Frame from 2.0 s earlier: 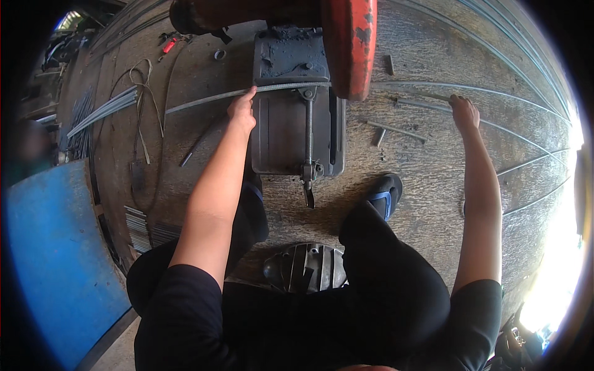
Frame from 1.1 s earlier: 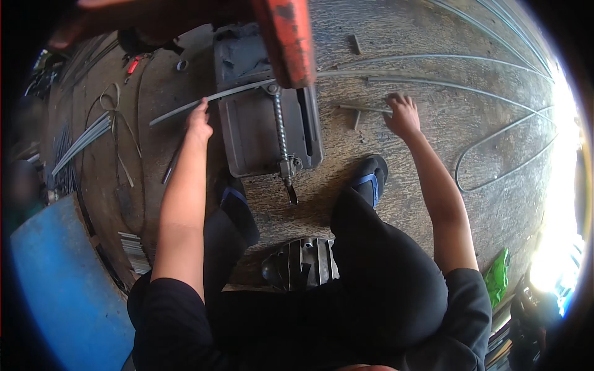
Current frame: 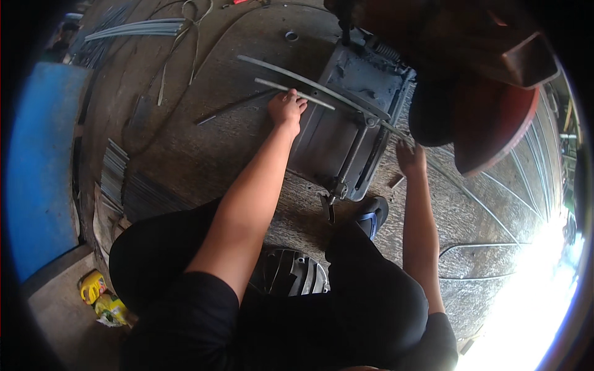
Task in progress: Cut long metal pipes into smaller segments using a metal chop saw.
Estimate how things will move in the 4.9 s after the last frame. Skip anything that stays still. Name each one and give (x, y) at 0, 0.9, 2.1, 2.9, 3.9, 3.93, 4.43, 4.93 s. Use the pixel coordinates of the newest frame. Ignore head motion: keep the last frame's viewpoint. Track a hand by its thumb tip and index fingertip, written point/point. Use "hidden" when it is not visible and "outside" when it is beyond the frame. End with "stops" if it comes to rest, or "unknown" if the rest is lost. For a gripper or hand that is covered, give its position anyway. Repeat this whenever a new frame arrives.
long metal rod: (390, 128) (384, 129) (379, 125) (378, 125) (376, 123) (377, 123) (372, 119) (382, 126)
short metal rod piece: (295, 94) (310, 94) (317, 93) (316, 96) (299, 90) (297, 88) (245, 78) (351, 159)
left hand: (295, 89)/(294, 92) (309, 91)/(310, 91) (324, 92)/(322, 94) (314, 91)/(311, 92) (282, 78)/(283, 77) (277, 77)/(279, 76) (232, 68)/(228, 69) (365, 151)/(360, 142)
right hand: (415, 142)/(408, 138) (445, 167)/(442, 165) (447, 167)/(445, 165) (450, 169)/(448, 167) (444, 161)/(440, 159) (442, 160)/(438, 158) (409, 141)/(409, 138) (400, 133)/(392, 134)

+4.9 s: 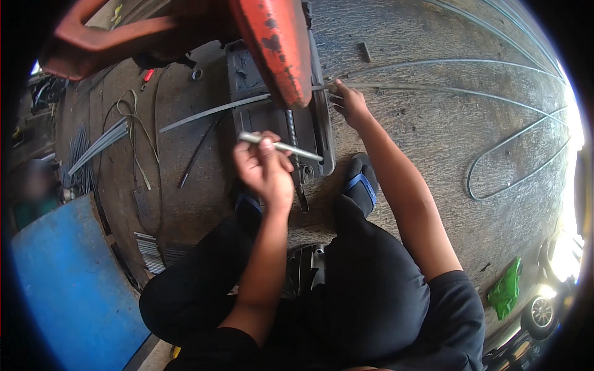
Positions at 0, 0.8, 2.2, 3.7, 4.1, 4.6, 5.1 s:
long metal rod: (317, 88) (340, 80) (339, 82) (321, 86) stops
short metal rod piece: (280, 147) (419, 107) (406, 90) (354, 86) (352, 87) (342, 87) (343, 87)
left hand: (263, 140)/(257, 135) (339, 85)/(345, 97) (325, 79)/(327, 79) (198, 113)/(202, 113) stops
right hand: (337, 82)/(334, 88) (422, 102)/(413, 100) (419, 85)/(413, 82) (367, 79)/(364, 78) (364, 79)/(361, 79) (355, 79)/(351, 80) (356, 79)/(350, 79)

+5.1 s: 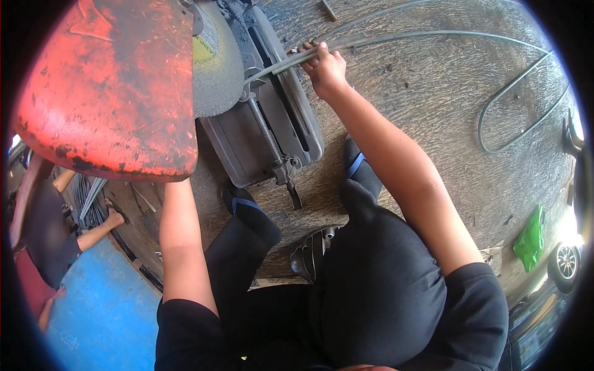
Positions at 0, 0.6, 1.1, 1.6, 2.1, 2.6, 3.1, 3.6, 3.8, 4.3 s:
red chop saw head with handle: (116, 91) (116, 91) (116, 91) (116, 91) (116, 91) (116, 91) (116, 91) (143, 80) (180, 86) (206, 91)
left hand: (173, 129)/(176, 126) (173, 129)/(176, 125) (172, 130)/(176, 126) (171, 130)/(175, 127) (171, 130)/(175, 127) (172, 129)/(176, 128) (179, 334)/(190, 319) unknown
right hand: (324, 44)/(317, 46) (325, 44)/(319, 44) (320, 44)/(320, 44) (319, 44)/(317, 46) (319, 44)/(315, 45) (318, 45)/(317, 45) (316, 44)/(315, 45) (314, 44)/(313, 46) stops

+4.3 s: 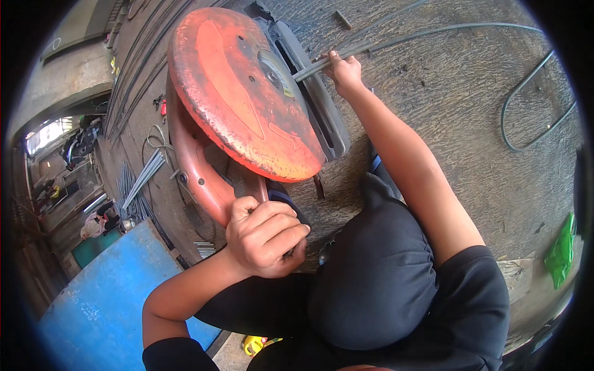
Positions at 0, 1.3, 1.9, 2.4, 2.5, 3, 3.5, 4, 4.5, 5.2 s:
left hand: (298, 237)/(305, 231) (306, 234)/(312, 227) (317, 251)/(321, 243) (311, 188)/(324, 191) (316, 185)/(330, 183) (302, 187)/(308, 182) (307, 186)/(315, 180) (308, 186)/(314, 187) (310, 186)/(322, 182) (320, 187)/(328, 184)

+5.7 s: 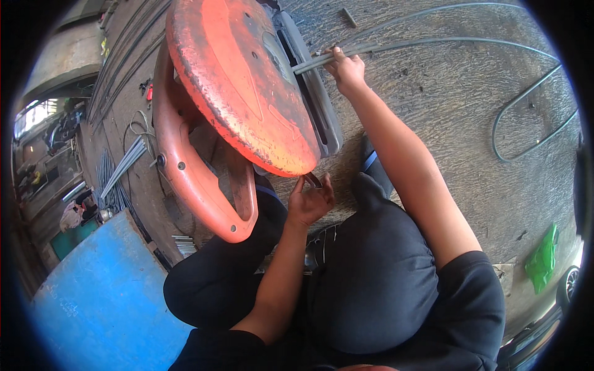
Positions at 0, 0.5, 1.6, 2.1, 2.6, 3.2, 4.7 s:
metal vise screw handle: (313, 181) (310, 177) (301, 184) (304, 183) (305, 183) (312, 181) (312, 181)
left hand: (309, 182)/(314, 176) (297, 181)/(311, 178) (302, 173)/(315, 169) (305, 173)/(313, 173) (307, 169)/(312, 172) (291, 214)/(294, 217) (215, 176)/(184, 150)

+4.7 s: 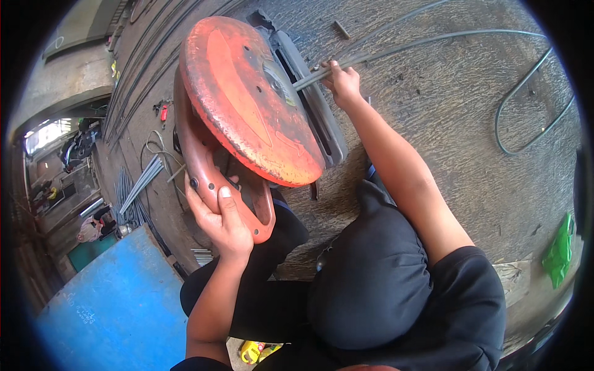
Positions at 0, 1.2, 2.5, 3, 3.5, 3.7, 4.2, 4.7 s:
short metal rod piece: (329, 72) (330, 73) (330, 73) (330, 73) (329, 73) (330, 73) (330, 72) (361, 81)
left hand: (224, 189)/(196, 167) (224, 191)/(197, 169) (225, 188)/(202, 168) (223, 189)/(200, 167) (212, 186)/(197, 165) (216, 188)/(190, 163) (224, 189)/(201, 168) (229, 188)/(199, 165)
right hand: (333, 62)/(331, 65) (333, 62)/(331, 65) (331, 63)/(328, 65) (331, 63)/(328, 66) (331, 63)/(329, 65) (331, 63)/(328, 65) (332, 62)/(329, 65) (363, 74)/(360, 77)

